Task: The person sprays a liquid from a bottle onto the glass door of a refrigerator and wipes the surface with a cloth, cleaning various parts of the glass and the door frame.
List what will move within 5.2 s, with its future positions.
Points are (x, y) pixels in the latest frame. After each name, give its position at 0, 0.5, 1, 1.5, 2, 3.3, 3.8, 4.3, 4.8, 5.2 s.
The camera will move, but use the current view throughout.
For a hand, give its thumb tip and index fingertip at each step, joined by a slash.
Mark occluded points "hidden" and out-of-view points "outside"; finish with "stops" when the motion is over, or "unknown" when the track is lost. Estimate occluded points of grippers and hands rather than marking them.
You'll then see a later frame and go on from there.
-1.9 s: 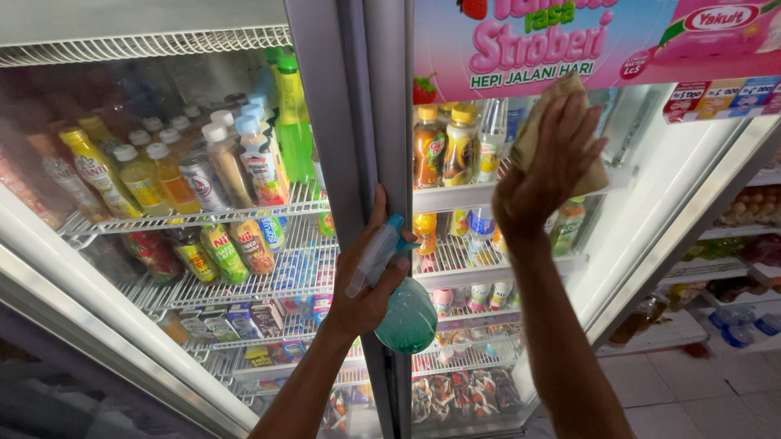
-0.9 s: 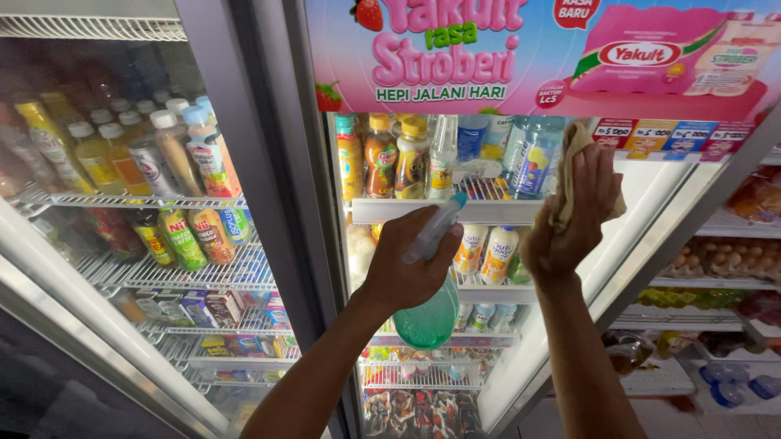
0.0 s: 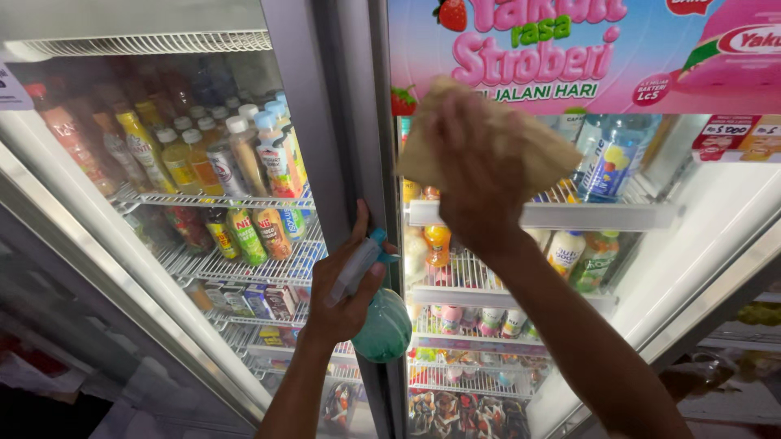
green spray bottle: (378, 312) (358, 315) (421, 324) (528, 340) (432, 339) (595, 338) (683, 349) (636, 334) (486, 335) (399, 350)
tan folded cloth: (486, 141) (520, 176) (479, 161) (701, 174) (489, 193) (666, 212) outside (750, 215) (544, 215) (438, 225)
left hand: (379, 266)/(383, 247) (366, 268)/(372, 245) (449, 289)/(451, 265) (552, 299)/(554, 281) (432, 303)/(433, 287) (615, 313)/(620, 288) (707, 325)/(710, 308) (645, 312)/(655, 294) (487, 310)/(493, 290) (399, 315)/(398, 304)
right hand: (457, 170)/(438, 124) (491, 189)/(475, 154) (455, 173)/(437, 138) (666, 190)/(703, 142) (465, 209)/(443, 172) (641, 220)/(639, 188) outside (692, 224)/(757, 187) (502, 220)/(525, 182) (414, 236)/(392, 206)

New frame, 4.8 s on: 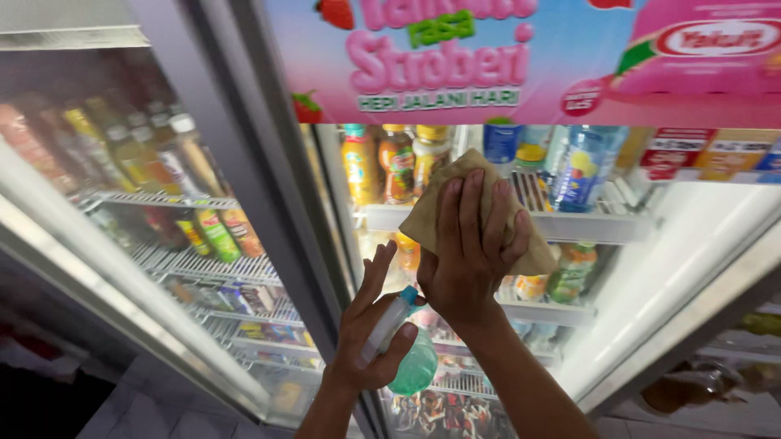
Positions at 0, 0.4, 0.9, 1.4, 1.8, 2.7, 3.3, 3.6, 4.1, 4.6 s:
green spray bottle: (405, 351) (318, 361) (307, 361) (336, 357) (420, 350) (650, 384) (633, 392) (543, 368) (371, 356) (350, 370)
tan folded cloth: (476, 219) (360, 228) (382, 238) (365, 232) (460, 225) outside outside (667, 266) (422, 239) (404, 274)
left hand: (409, 324)/(420, 301) (320, 324)/(325, 310) (315, 321)/(320, 310) (339, 331)/(343, 309) (437, 322)/(441, 299) (718, 373)/(725, 341) (659, 363)/(660, 350) (549, 337)/(552, 318) (359, 328)/(365, 311) (349, 334)/(357, 322)
right hand: (433, 223)/(455, 182) (335, 239)/(308, 205) (366, 259)/(347, 215) (341, 250)/(315, 217) (426, 249)/(424, 212) (733, 286)/outside (756, 295)/outside (610, 276)/(663, 245) (380, 254)/(392, 216) (382, 289)/(363, 261)

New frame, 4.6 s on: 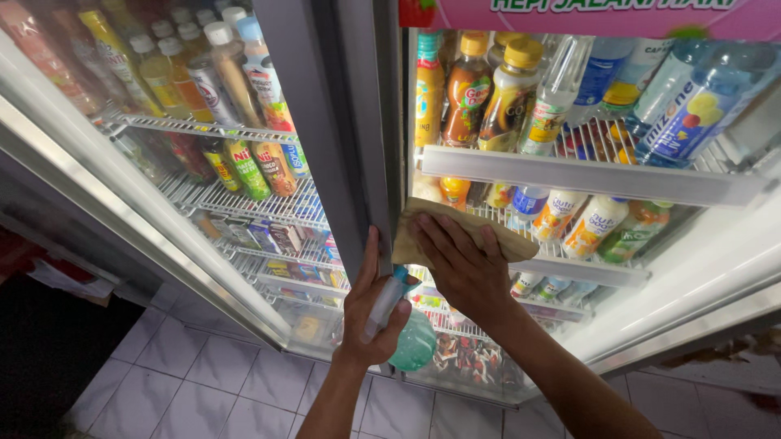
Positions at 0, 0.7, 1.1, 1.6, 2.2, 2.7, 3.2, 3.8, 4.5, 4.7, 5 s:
green spray bottle: (405, 332) (525, 345) (652, 370) (758, 389) (640, 365) (432, 352) (415, 353) (427, 340) (555, 344) (610, 361) (674, 377)
tan folded cloth: (459, 235) (569, 236) (717, 266) outside (694, 273) (461, 246) (492, 264) (457, 249) (593, 271) (702, 286) (779, 335)
left hand: (404, 297)/(409, 283) (551, 317)/(555, 294) (697, 349)/(706, 322) outside (659, 346)/(658, 322) (425, 322)/(429, 304) (415, 312)/(422, 301) (415, 311)/(419, 290) (566, 324)/(560, 301) (622, 337)/(619, 317) (698, 336)/(694, 330)
right hand: (433, 249)/(415, 221) (543, 262)/(545, 226) (674, 286)/(692, 252) outside (632, 284)/(682, 254) (434, 264)/(428, 233) (470, 282)/(470, 250) (428, 259)/(421, 236) (577, 288)/(583, 262) (674, 296)/(705, 273) outside

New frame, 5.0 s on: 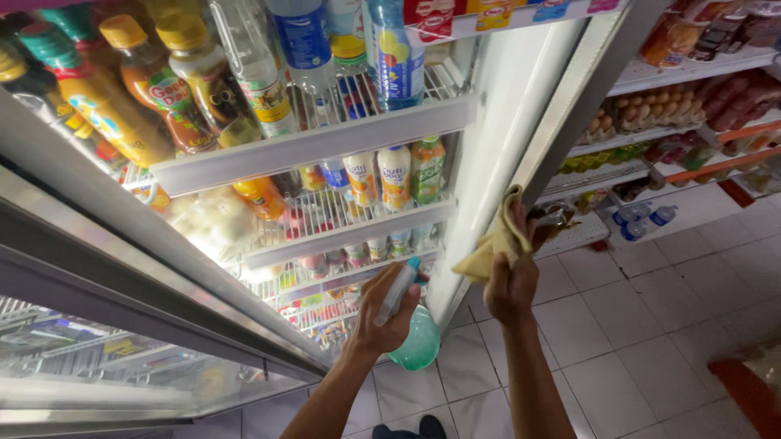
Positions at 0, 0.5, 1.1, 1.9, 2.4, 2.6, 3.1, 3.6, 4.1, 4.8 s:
green spray bottle: (411, 327) (384, 330) (178, 403) (179, 426) (288, 385) (353, 362) (477, 316) (358, 368) (228, 432) (385, 356)
tan folded cloth: (499, 238) (482, 215) (167, 271) (201, 281) (316, 270) (380, 250) (516, 224) (383, 267) (248, 311) (393, 270)
left hand: (418, 281)/(420, 275) (390, 293)/(389, 289) (135, 404)/(137, 359) (146, 403)/(169, 366) (288, 356)/(295, 333) (362, 334)/(367, 312) (500, 300)/(501, 276) (364, 352)/(362, 327) (220, 400)/(227, 379) (388, 323)/(390, 309)
right hand: (517, 240)/(525, 216) (458, 233)/(493, 200) (143, 304)/(126, 262) (176, 305)/(167, 269) (295, 297)/(290, 266) (364, 275)/(365, 245) (487, 243)/(514, 215) (354, 286)/(371, 259) (226, 345)/(215, 317) (378, 297)/(381, 265)

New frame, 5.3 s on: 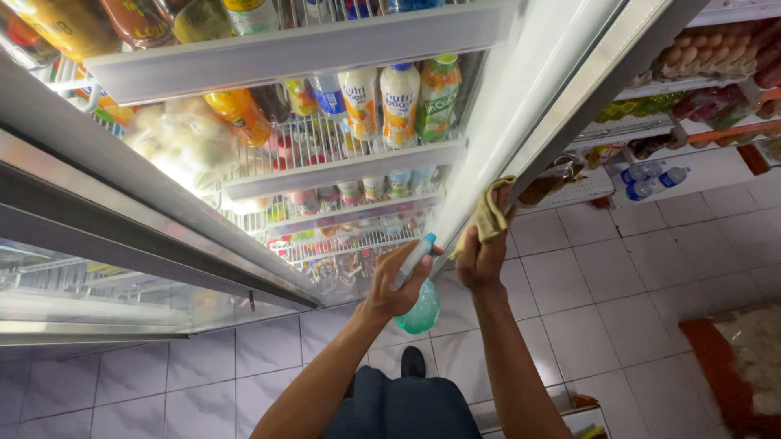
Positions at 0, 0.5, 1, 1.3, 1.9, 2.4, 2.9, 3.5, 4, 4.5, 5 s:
green spray bottle: (415, 298) (390, 284) (351, 286) (349, 294) (219, 350) (148, 359) (134, 362) (148, 378) (247, 358) (336, 323) (368, 316)
tan folded cloth: (492, 212) (491, 212) (397, 219) (447, 217) (225, 251) (251, 245) (214, 255) (236, 256) (342, 252) (390, 245) (470, 220)
left hand: (429, 255)/(436, 248) (394, 250)/(396, 249) (340, 260)/(346, 248) (345, 269)/(350, 256) (184, 329)/(197, 310) (117, 336)/(104, 300) (103, 333)/(125, 310) (117, 343)/(138, 315) (236, 329)/(248, 307) (323, 298)/(334, 284) (361, 289)/(368, 280)
right hand: (473, 225)/(491, 195) (469, 227)/(499, 198) (379, 233)/(376, 214) (420, 226)/(453, 209) (204, 280)/(191, 251) (239, 257)/(214, 246) (208, 265)/(177, 254) (215, 269)/(219, 241) (336, 249)/(332, 232) (366, 253)/(391, 234) (451, 224)/(475, 210)

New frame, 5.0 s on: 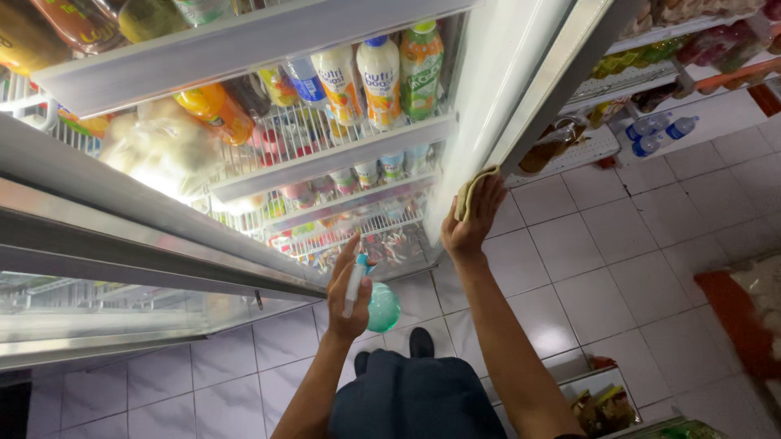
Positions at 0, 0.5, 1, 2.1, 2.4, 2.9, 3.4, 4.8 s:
green spray bottle: (376, 301) (295, 336) (163, 401) (319, 332) (282, 336) (318, 329) (342, 327) (310, 320)
tan folded cloth: (475, 191) (363, 233) (239, 281) (461, 218) (353, 239) (344, 238) (441, 217) (394, 224)
left hand: (366, 274)/(372, 265) (277, 313)/(271, 285) (140, 379)/(153, 354) (315, 296)/(322, 287) (257, 308)/(267, 295) (301, 299)/(311, 289) (332, 293)/(340, 284) (301, 291)/(308, 277)
right hand: (455, 198)/(479, 180) (342, 249)/(365, 220) (236, 292)/(207, 283) (447, 224)/(452, 210) (324, 256)/(345, 230) (344, 254)/(329, 244) (433, 223)/(441, 210) (384, 229)/(389, 220)

